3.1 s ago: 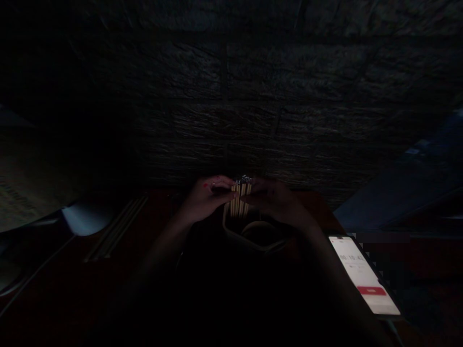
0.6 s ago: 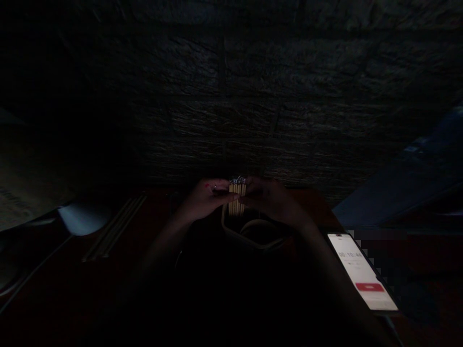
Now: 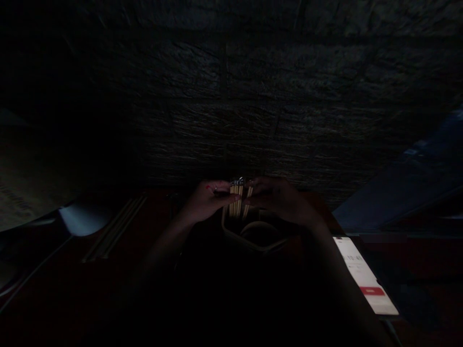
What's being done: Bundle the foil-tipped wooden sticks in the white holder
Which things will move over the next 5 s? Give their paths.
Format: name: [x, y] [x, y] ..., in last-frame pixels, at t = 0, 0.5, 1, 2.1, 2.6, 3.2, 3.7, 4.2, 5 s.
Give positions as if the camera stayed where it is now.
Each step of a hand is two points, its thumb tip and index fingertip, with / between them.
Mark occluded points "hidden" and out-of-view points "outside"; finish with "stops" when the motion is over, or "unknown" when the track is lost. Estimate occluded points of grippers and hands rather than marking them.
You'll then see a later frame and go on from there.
right hand: [247, 202]/[245, 190] [239, 204]/[238, 189] [245, 204]/[240, 189] [242, 198]/[242, 197] [257, 194]/[258, 188] [243, 201]/[244, 190] [243, 198]/[245, 185] [242, 198]/[241, 189] [246, 202]/[243, 188]

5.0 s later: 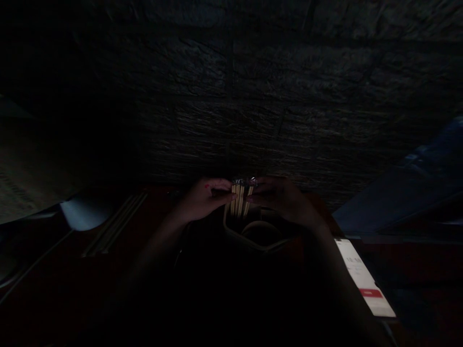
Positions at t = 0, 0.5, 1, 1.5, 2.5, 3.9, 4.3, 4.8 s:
right hand: [248, 202]/[246, 187] [247, 195]/[245, 195] [246, 196]/[246, 195] [247, 203]/[244, 196] [246, 200]/[240, 189] stops

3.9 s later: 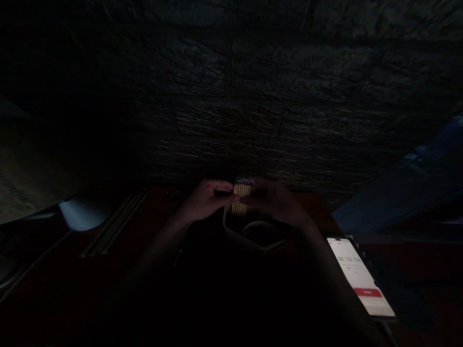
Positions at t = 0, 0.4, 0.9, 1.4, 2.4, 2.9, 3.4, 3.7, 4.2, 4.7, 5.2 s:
left hand: [240, 198]/[240, 198] [240, 196]/[240, 196] [240, 197]/[239, 199] [240, 199]/[238, 194] [239, 197]/[237, 199] [240, 200]/[238, 199] [240, 197]/[238, 192] [240, 192]/[238, 184] stops
right hand: [242, 200]/[238, 188] [242, 200]/[237, 189] [242, 202]/[238, 191] [243, 205]/[237, 191] [244, 202]/[238, 194] [242, 205]/[237, 192] [243, 203]/[237, 189] [243, 199]/[238, 184] [242, 194]/[241, 178] stops

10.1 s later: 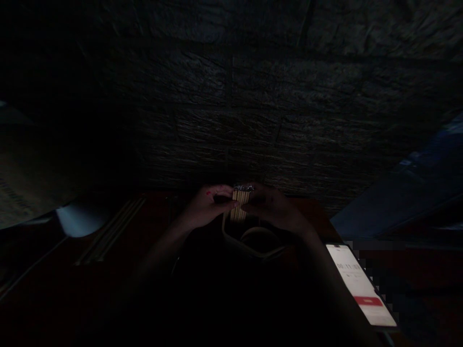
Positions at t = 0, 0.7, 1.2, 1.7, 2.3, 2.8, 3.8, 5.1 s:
left hand: [239, 203]/[239, 198] [240, 204]/[240, 198] [240, 203]/[239, 193] [240, 202]/[239, 191] [237, 195]/[237, 189] [238, 194]/[238, 191] [238, 192]/[239, 191] [234, 190]/[234, 185]
right hand: [243, 207]/[238, 191] [244, 208]/[238, 191] [245, 205]/[240, 190] [243, 205]/[239, 190] [248, 204]/[244, 187] [243, 209]/[239, 203] [242, 208]/[238, 203] [254, 207]/[248, 196]

